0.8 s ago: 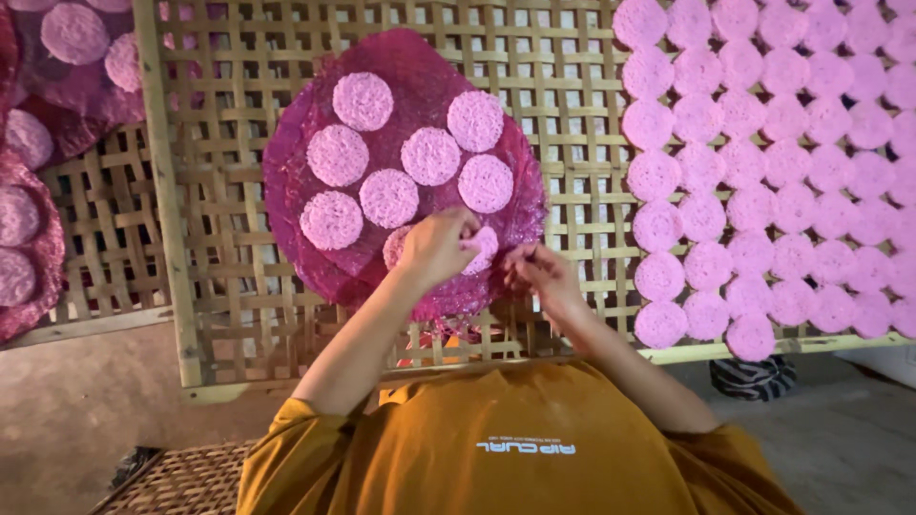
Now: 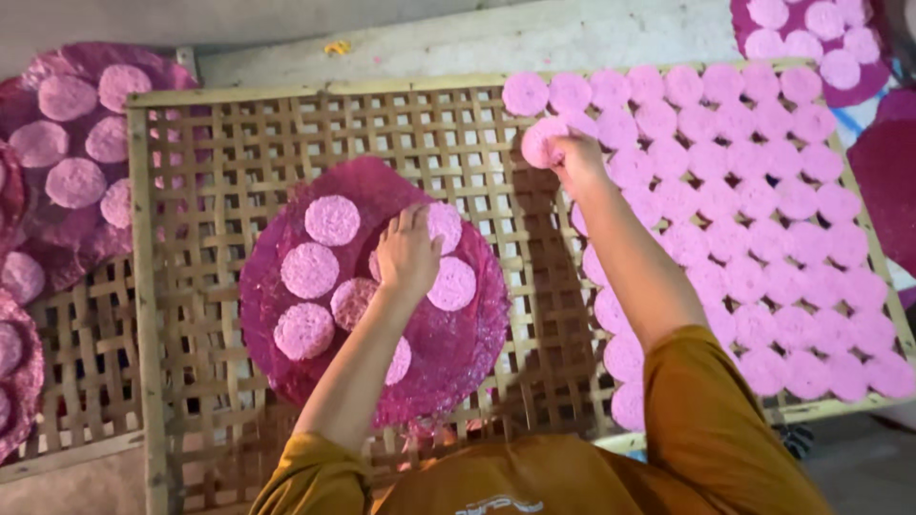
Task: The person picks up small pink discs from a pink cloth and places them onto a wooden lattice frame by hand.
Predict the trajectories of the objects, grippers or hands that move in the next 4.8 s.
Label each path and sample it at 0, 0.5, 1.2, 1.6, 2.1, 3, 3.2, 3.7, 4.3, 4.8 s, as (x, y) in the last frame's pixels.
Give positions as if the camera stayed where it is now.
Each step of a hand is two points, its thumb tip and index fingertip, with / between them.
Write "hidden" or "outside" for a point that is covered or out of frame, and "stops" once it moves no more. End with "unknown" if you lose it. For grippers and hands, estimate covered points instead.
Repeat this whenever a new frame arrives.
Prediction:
pink disc: (544, 142) (526, 131) (527, 120) stops
pink disc: (442, 227) (443, 231) (539, 165) (534, 162) (549, 158) stops
pink disc: (451, 283) (451, 283) (458, 274) (455, 278) (547, 217) (555, 197) stops
pink disc: (381, 263) (381, 263) (381, 263) (381, 263) (381, 263) (500, 256) (535, 245) (550, 243) (570, 235) (570, 235)
pink disc: (332, 220) (332, 220) (332, 220) (332, 220) (332, 220) (332, 220) (332, 220) (340, 205) (545, 283) (564, 279)
pink disc: (353, 303) (353, 303) (353, 303) (353, 303) (353, 303) (353, 303) (353, 303) (353, 303) (353, 303) (370, 279)
left hand: (441, 239)/(427, 210) (435, 228)/(426, 217) (463, 270)/(453, 234) (444, 278)/(442, 262) (546, 245)/(530, 219) (499, 265)/(489, 246) (398, 215)/(377, 195) (335, 211)/(324, 201) (372, 286)/(366, 248) (368, 271)/(366, 259)
right hand: (550, 139)/(547, 128) (532, 139)/(545, 107) (544, 165)/(538, 160) (543, 166)/(549, 146) (558, 212)/(555, 199) (524, 235)/(506, 237) (537, 240)/(540, 219) (554, 244)/(568, 212) (547, 281)/(552, 263) (577, 275)/(587, 255)

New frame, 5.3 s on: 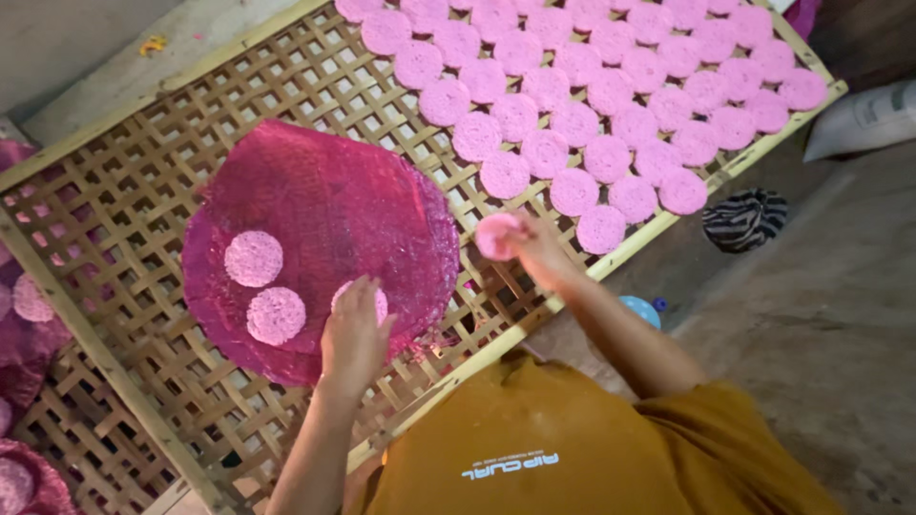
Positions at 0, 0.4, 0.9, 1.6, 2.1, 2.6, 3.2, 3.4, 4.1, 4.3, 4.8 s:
pink disc: (497, 236) (523, 213) (502, 294) stops
pink disc: (362, 303) (363, 305) (433, 306) (558, 248) (512, 341) stops
pink disc: (253, 257) (253, 257) (253, 257) (253, 257) (282, 252) (341, 280) (344, 97) (325, 67) (299, 70) stops
pink disc: (275, 315) (275, 315) (275, 315) (275, 315) (275, 315) (275, 315) (275, 315) (275, 315) (289, 308) (321, 230) (330, 115)
round magenta mesh cloth: (322, 252) (322, 252) (322, 252) (322, 252) (327, 260) (315, 319) (284, 333) (283, 328) (245, 290) (240, 300) (275, 331)
left hand: (401, 312)/(381, 274) (369, 309)/(348, 276) (439, 317)/(430, 302) (341, 255)/(311, 234) (286, 252)/(253, 233) (302, 313)/(252, 298) (239, 359)/(214, 354) (241, 363)/(236, 363) (273, 313)/(275, 301) (240, 333)/(245, 319) (208, 420)/(192, 418)
right hand: (490, 242)/(492, 219) (531, 205)/(530, 188) (487, 273)/(464, 285) (558, 244)/(564, 217) (445, 250)/(433, 231) (371, 213)/(365, 213) (348, 100)/(333, 76) (336, 60)/(327, 40) (313, 292)/(309, 284) (341, 217)/(323, 201) (351, 105)/(329, 74)

